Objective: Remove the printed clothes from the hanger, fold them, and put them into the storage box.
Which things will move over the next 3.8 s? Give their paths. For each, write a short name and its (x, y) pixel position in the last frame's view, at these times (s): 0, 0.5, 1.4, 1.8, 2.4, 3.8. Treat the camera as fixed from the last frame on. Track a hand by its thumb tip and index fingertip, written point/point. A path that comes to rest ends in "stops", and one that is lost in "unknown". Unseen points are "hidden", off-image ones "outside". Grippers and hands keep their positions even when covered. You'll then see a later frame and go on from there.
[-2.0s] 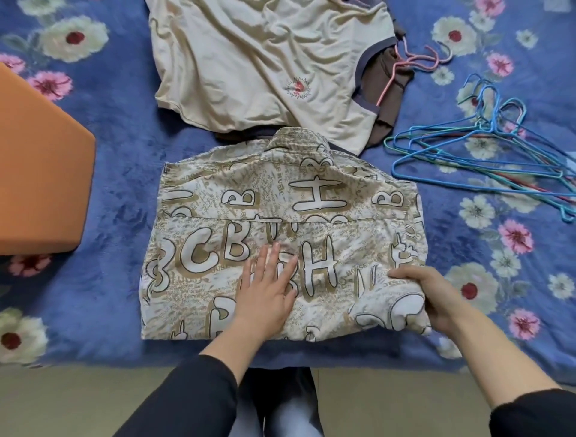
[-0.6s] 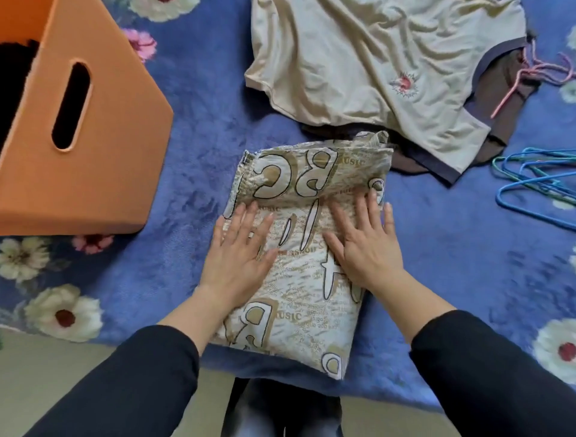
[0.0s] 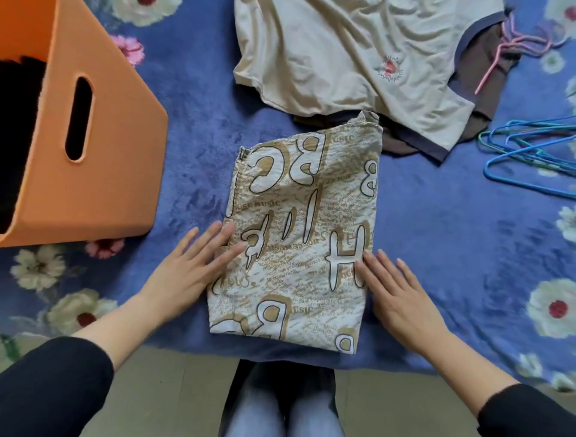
letter-printed tan and white shirt: (295, 239) (322, 236) (305, 203) (311, 208) (332, 256) hidden
left hand: (197, 263)/(240, 235) (268, 261)/(243, 274) (235, 184)/(223, 172) (287, 209)/(272, 180) (311, 313)/(309, 305) unknown
right hand: (380, 294)/(360, 254) (390, 261)/(383, 270) (345, 151)/(369, 149) (348, 173)/(354, 145) (370, 202)/(365, 186) unknown

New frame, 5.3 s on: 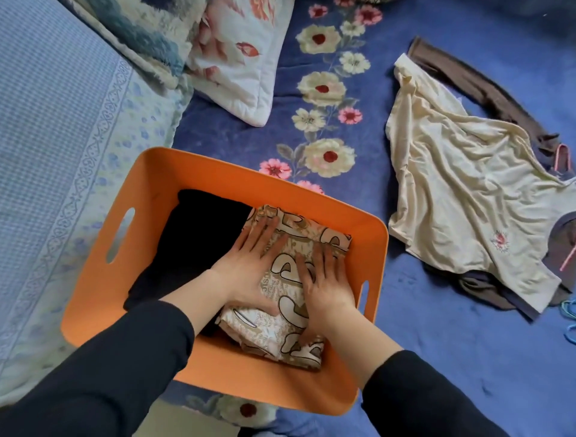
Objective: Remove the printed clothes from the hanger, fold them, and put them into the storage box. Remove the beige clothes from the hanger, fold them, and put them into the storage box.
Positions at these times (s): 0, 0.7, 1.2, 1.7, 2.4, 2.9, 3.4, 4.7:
letter-printed tan and white shirt: (286, 287) (284, 288) (280, 282) (308, 292) stops
beige sleeveless top with dark trim: (472, 185) (472, 185) (472, 185) (472, 185) (472, 185) (438, 188) (440, 190) (493, 202)
coral pink hanger: (571, 252) (571, 252) (571, 252) (571, 252) (571, 252) outside outside outside
left hand: (282, 308)/(286, 228) (264, 328)/(274, 248) (263, 322)/(272, 248) (341, 228)/(341, 216) (553, 312)/(540, 302) (536, 295)/(532, 290) (507, 308)/(505, 297) outside
right hand: (300, 314)/(300, 247) (292, 320)/(294, 237) (292, 311)/(291, 237) (426, 270)/(415, 244) outside (555, 267)/(568, 282) outside outside

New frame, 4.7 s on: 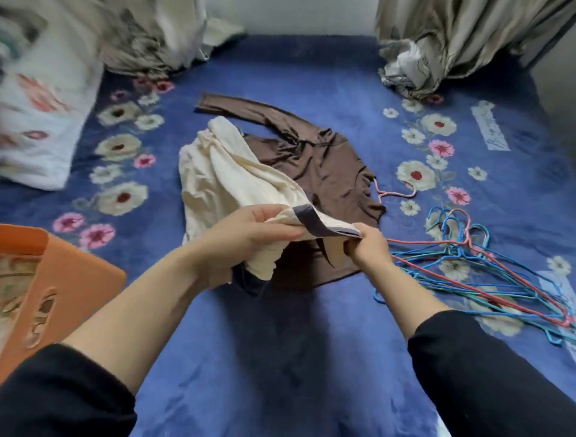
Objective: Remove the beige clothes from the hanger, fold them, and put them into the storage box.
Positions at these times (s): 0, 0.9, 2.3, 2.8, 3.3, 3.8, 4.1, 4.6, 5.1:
beige sleeveless top with dark trim: (243, 189) (240, 175) (256, 231) (264, 298) (267, 284) (267, 284) (271, 289) (271, 295) (270, 265)

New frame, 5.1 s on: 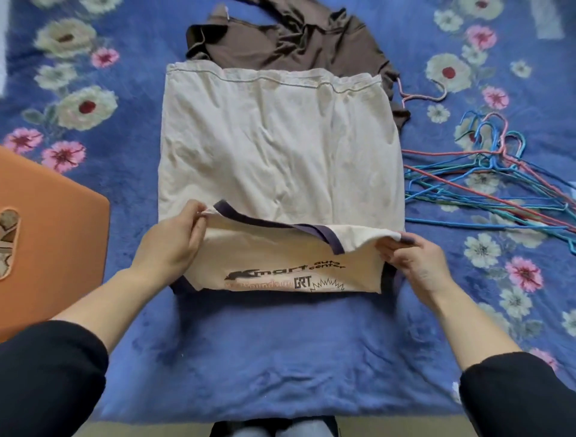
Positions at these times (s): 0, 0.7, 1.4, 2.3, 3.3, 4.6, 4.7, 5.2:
beige sleeveless top with dark trim: (281, 185) (284, 129) (285, 140) (286, 282) (284, 276) (247, 290) (220, 293) (210, 283)
left hand: (204, 215)/(203, 213) (195, 25)/(177, 8) (197, 191)/(180, 200) (173, 363)/(159, 356) (241, 229)/(227, 204) (231, 305)/(249, 302) (178, 301)/(208, 298) (163, 335)/(161, 327)
right hand: (392, 262)/(383, 240) (393, 65)/(406, 64) (387, 189)/(392, 198) (411, 339)/(422, 338) (327, 219)/(336, 194) (278, 308)/(273, 283) (213, 322)/(208, 302) (243, 319)/(240, 317)

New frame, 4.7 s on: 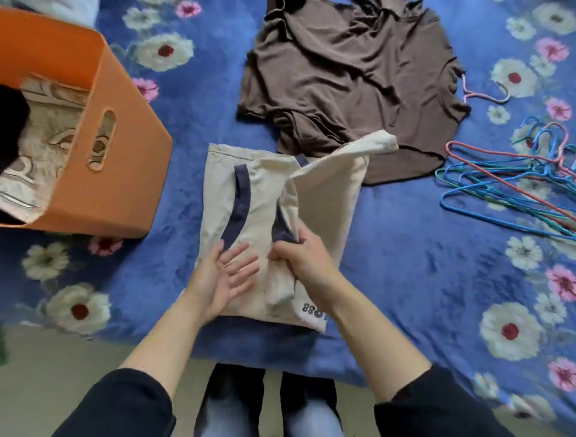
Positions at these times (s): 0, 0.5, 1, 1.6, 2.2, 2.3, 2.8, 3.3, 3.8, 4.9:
beige sleeveless top with dark trim: (279, 230) (246, 232) (246, 242) (234, 223) (252, 220) (254, 229) (152, 226) outside outside outside
left hand: (225, 241)/(253, 244) (201, 274)/(201, 265) (202, 295)/(208, 288) (176, 218)/(184, 217) (223, 218)/(209, 221) (223, 225)/(220, 231) (95, 255)/(156, 234) outside outside (23, 191)/outside
right hand: (268, 255)/(267, 235) (279, 273)/(277, 270) (299, 298)/(303, 299) (334, 228)/(322, 221) (297, 216)/(319, 224) (297, 229)/(303, 233) (288, 207)/(274, 191) outside outside outside

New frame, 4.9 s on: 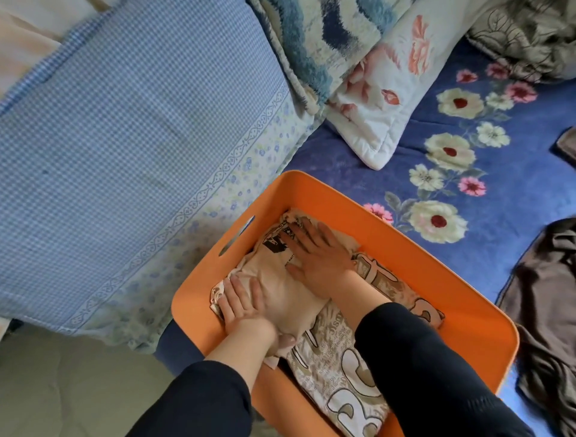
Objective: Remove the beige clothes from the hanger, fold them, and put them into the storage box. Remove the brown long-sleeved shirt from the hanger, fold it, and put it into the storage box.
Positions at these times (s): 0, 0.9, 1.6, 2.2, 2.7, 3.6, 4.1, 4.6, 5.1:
beige sleeveless top with dark trim: (281, 284) outside hidden hidden hidden hidden hidden hidden hidden
brown long-sleeved shirt: (544, 315) (544, 315) (544, 315) outside outside outside outside outside outside
left hand: (295, 330)/(245, 276) outside outside outside outside unknown
right hand: (286, 262)/(282, 228) outside outside outside outside unknown

